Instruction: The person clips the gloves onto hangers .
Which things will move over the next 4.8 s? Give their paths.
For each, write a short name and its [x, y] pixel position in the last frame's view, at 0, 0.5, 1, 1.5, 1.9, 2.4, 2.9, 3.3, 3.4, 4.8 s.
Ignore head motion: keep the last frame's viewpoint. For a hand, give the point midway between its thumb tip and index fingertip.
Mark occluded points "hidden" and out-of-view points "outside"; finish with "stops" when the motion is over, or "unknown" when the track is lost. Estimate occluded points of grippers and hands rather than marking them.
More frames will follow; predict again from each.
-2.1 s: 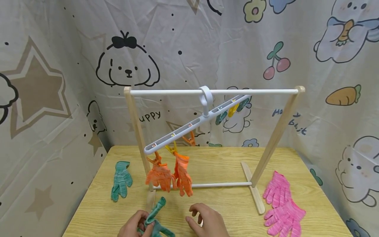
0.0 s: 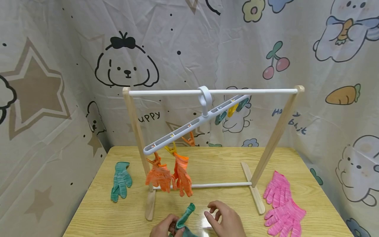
teal knit glove: [183, 227] [193, 226] [201, 222] [207, 219] [213, 215] [216, 208] [217, 201] [216, 200] [215, 199] [208, 192]
left hand: [181, 221] [189, 218] [196, 214] [201, 209] [206, 204] [208, 197] [209, 189] [208, 187] [207, 186] [199, 181]
right hand: [201, 206] [205, 204] [212, 199] [217, 194] [218, 188] [221, 173] [213, 163] [203, 153] [201, 151] [183, 140]

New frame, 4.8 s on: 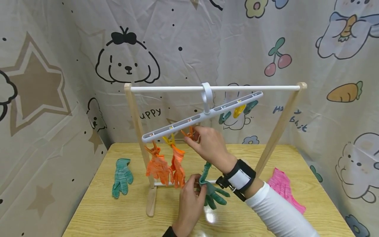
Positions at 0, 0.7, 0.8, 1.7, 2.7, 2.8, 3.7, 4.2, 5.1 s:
teal knit glove: [209, 189] [204, 182] [203, 182] [197, 171] [199, 166] [198, 166] [194, 168] [192, 165] [192, 157]
left hand: [201, 178] [196, 173] [195, 172] [190, 163] [192, 159] [192, 159] [189, 160] [186, 162] [184, 167]
right hand: [184, 137] [188, 137] [190, 137] [190, 137] [189, 137] [188, 137] [184, 138] [184, 138] [189, 148]

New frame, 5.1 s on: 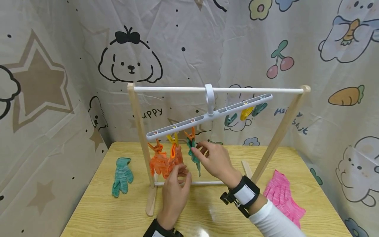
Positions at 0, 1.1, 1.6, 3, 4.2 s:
left hand: [185, 167] [185, 178] [183, 183] [181, 198] [183, 203]
right hand: [190, 148] [195, 171] [196, 181] [196, 199] [199, 204]

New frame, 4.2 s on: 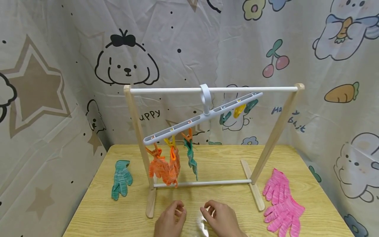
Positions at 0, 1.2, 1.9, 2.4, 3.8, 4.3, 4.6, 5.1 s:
left hand: [182, 204] [194, 217] [203, 220] [207, 217] [220, 224] stops
right hand: [198, 205] [210, 214] [225, 212] [238, 209] [272, 208] [273, 213] stops

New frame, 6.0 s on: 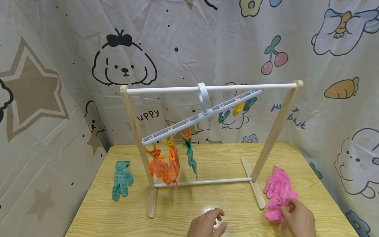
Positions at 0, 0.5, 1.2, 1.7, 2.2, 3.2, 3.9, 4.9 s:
pink knit glove: [280, 203] [272, 196] [264, 191] [256, 186] [247, 183] [243, 176] [242, 173] [240, 171]
left hand: [221, 215] [222, 211] [223, 201] [224, 195] [226, 188] [224, 164] [218, 146] [219, 128]
right hand: [276, 203] [267, 197] [258, 191] [250, 187] [240, 184] [236, 179] [235, 176] [234, 175]

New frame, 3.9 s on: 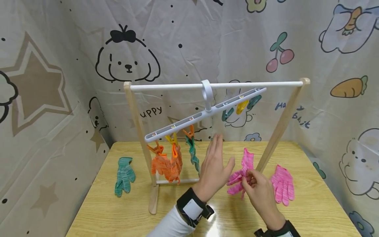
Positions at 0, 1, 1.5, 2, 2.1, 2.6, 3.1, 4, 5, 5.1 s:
pink knit glove: [245, 172] [243, 170] [244, 170] [244, 168] [244, 168] [241, 165] [238, 166] [236, 165] [237, 158] [237, 157]
left hand: [222, 144] [222, 126] [222, 118] [225, 117] [225, 116] [228, 119] [233, 124] [233, 129] stops
right hand: [238, 175] [236, 173] [237, 173] [238, 172] [237, 171] [234, 170] [231, 172] [229, 173] [230, 165] [230, 164]

